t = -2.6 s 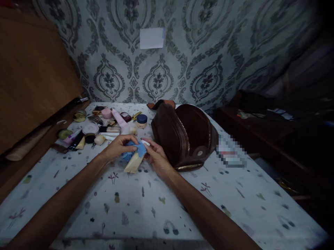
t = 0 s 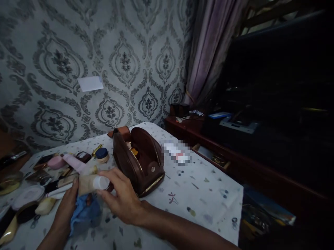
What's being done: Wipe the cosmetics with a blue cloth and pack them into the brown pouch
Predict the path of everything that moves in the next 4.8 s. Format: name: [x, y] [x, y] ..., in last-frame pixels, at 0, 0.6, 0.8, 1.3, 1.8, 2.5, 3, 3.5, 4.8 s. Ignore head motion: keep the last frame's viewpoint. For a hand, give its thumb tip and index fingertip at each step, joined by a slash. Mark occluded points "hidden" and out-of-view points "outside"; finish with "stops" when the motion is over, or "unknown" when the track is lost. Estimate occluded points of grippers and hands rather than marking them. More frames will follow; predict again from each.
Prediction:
blue cloth: [85, 212] [93, 205] [94, 205] [94, 203] [94, 204] [94, 204] [95, 205] [95, 203] hidden
cream tube with white cap: [93, 183] [137, 132] [136, 128] hidden hidden hidden hidden [135, 139] [135, 142]
left hand: [81, 176]/[85, 192] [98, 180]/[95, 195] [100, 181]/[97, 193] [99, 181]/[97, 193] [96, 181]/[98, 189] [97, 181]/[97, 192] [99, 182]/[97, 192] [98, 180]/[97, 192] [89, 150]/[86, 154]
right hand: [98, 193]/[94, 177] [147, 129]/[144, 125] [144, 123]/[141, 117] [140, 138]/[134, 137] [138, 141]/[134, 137] [136, 141]/[132, 138] [136, 141]/[132, 137] [134, 142]/[129, 137] [93, 211]/[97, 214]

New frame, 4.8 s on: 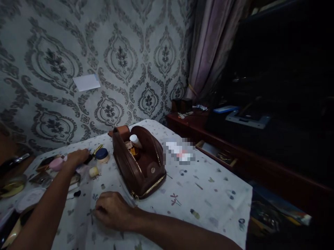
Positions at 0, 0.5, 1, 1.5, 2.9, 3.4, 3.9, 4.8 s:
blue cloth: hidden [88, 153] [89, 157] [92, 182] hidden hidden outside [89, 194]
dark red bottle with white cap: [88, 158] [92, 159] [93, 162] [103, 176] [96, 187] [97, 187] [97, 186] [101, 183]
small yellow makeup sponge: [93, 172] [93, 172] [93, 172] [95, 198] hidden hidden outside [82, 176]
left hand: [89, 151]/[87, 155] [92, 152]/[89, 154] [93, 157]/[88, 157] [97, 186]/[96, 181] outside unknown
right hand: [93, 214]/[97, 217] [94, 213]/[97, 215] [94, 211]/[97, 214] [103, 194]/[99, 192] [106, 197]/[97, 187] [105, 198]/[96, 189] [106, 197]/[95, 189] [108, 194]/[102, 179]

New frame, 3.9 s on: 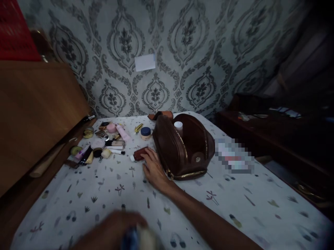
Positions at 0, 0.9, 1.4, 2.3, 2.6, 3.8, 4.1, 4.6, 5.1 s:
blue cloth: [130, 240] [133, 157] [125, 159] [126, 162] [123, 155] [143, 168] [130, 159] [141, 166] [132, 161]
dark red bottle with white cap: [139, 154] [142, 153] [139, 159] [136, 170] [139, 164] [145, 155] [142, 163] [148, 158] [145, 162]
small yellow makeup sponge: [148, 240] [131, 142] stops
left hand: [141, 247]/[149, 230] [137, 160]/[134, 157] [124, 146]/[128, 147] [129, 150]/[134, 155] [117, 144]/[122, 144] [138, 169]/[143, 175] [130, 158]/[134, 153] [137, 168]/[144, 169] [133, 159]/[136, 156]
right hand: [145, 165]/[138, 155] [147, 163]/[144, 150] [138, 168]/[139, 157] [141, 156]/[131, 170] [143, 155]/[135, 160] [147, 152]/[145, 153] [144, 157]/[139, 154] [149, 152]/[147, 152] [144, 158]/[142, 156]

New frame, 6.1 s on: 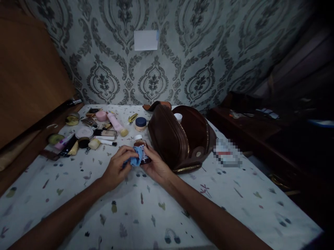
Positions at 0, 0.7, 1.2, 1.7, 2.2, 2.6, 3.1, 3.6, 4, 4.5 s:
blue cloth: [137, 156] [130, 157] [128, 155] [125, 153] [135, 157] [128, 158] [131, 166] [123, 150] [122, 150] [134, 152]
dark red bottle with white cap: [142, 151] [143, 151] [140, 152] [138, 152] [141, 150] [141, 148] [140, 150] [134, 149] [135, 148] [142, 155]
left hand: [131, 159]/[139, 157] [131, 156]/[135, 153] [130, 154]/[134, 150] [126, 151]/[130, 147] [131, 161]/[138, 158] [129, 154]/[132, 149] [132, 148]/[134, 146] [128, 147]/[126, 142] [126, 150]/[127, 140] [127, 159]/[138, 150]
right hand: [143, 146]/[140, 144] [145, 145]/[143, 145] [137, 155]/[137, 148] [140, 150]/[137, 143] [143, 147]/[140, 143] [142, 150]/[144, 140] [134, 158]/[145, 142] [142, 148]/[141, 143] [141, 152]/[140, 145] [140, 157]/[136, 151]

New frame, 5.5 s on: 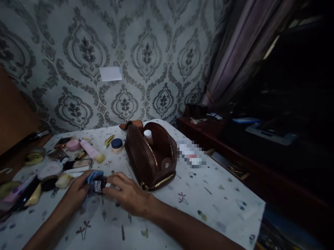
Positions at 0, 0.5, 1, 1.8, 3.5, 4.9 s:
blue cloth: [94, 178] [106, 171] [130, 133] stops
dark red bottle with white cap: [100, 185] [115, 165] [145, 127] [150, 122] [143, 128] [147, 133]
left hand: [93, 184]/[98, 175] [108, 171]/[106, 164] [131, 130]/[129, 128] [147, 139]/[152, 136] [148, 142]/[148, 145] [143, 139]/[143, 139]
right hand: [109, 194]/[103, 192] [114, 167]/[122, 159] [160, 122]/[154, 115] [153, 118]/[155, 115] [145, 125]/[146, 128] [156, 134]/[152, 131]

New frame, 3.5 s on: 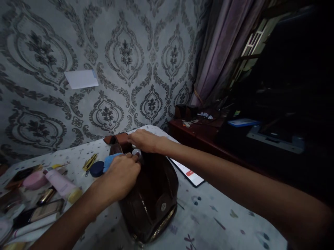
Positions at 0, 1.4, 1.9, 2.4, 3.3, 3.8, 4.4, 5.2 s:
blue cloth: [111, 161] [113, 153] hidden hidden [81, 210] [73, 195] [60, 185] [46, 212]
dark red bottle with white cap: [129, 144] [134, 149] [134, 147] [134, 146] [134, 149] stops
gold hair clip: [90, 162] [90, 162] [90, 162] [90, 162] [90, 162] [90, 162] [91, 162] [86, 193]
left hand: [134, 170]/[136, 171] [130, 159]/[130, 159] unknown
right hand: [129, 144]/[131, 146] [144, 153]/[139, 150] [144, 153]/[139, 149] [144, 151]/[140, 150] [105, 230]/[105, 233] [86, 221]/[80, 221] [86, 226]/[78, 227] [89, 223]/[81, 221]

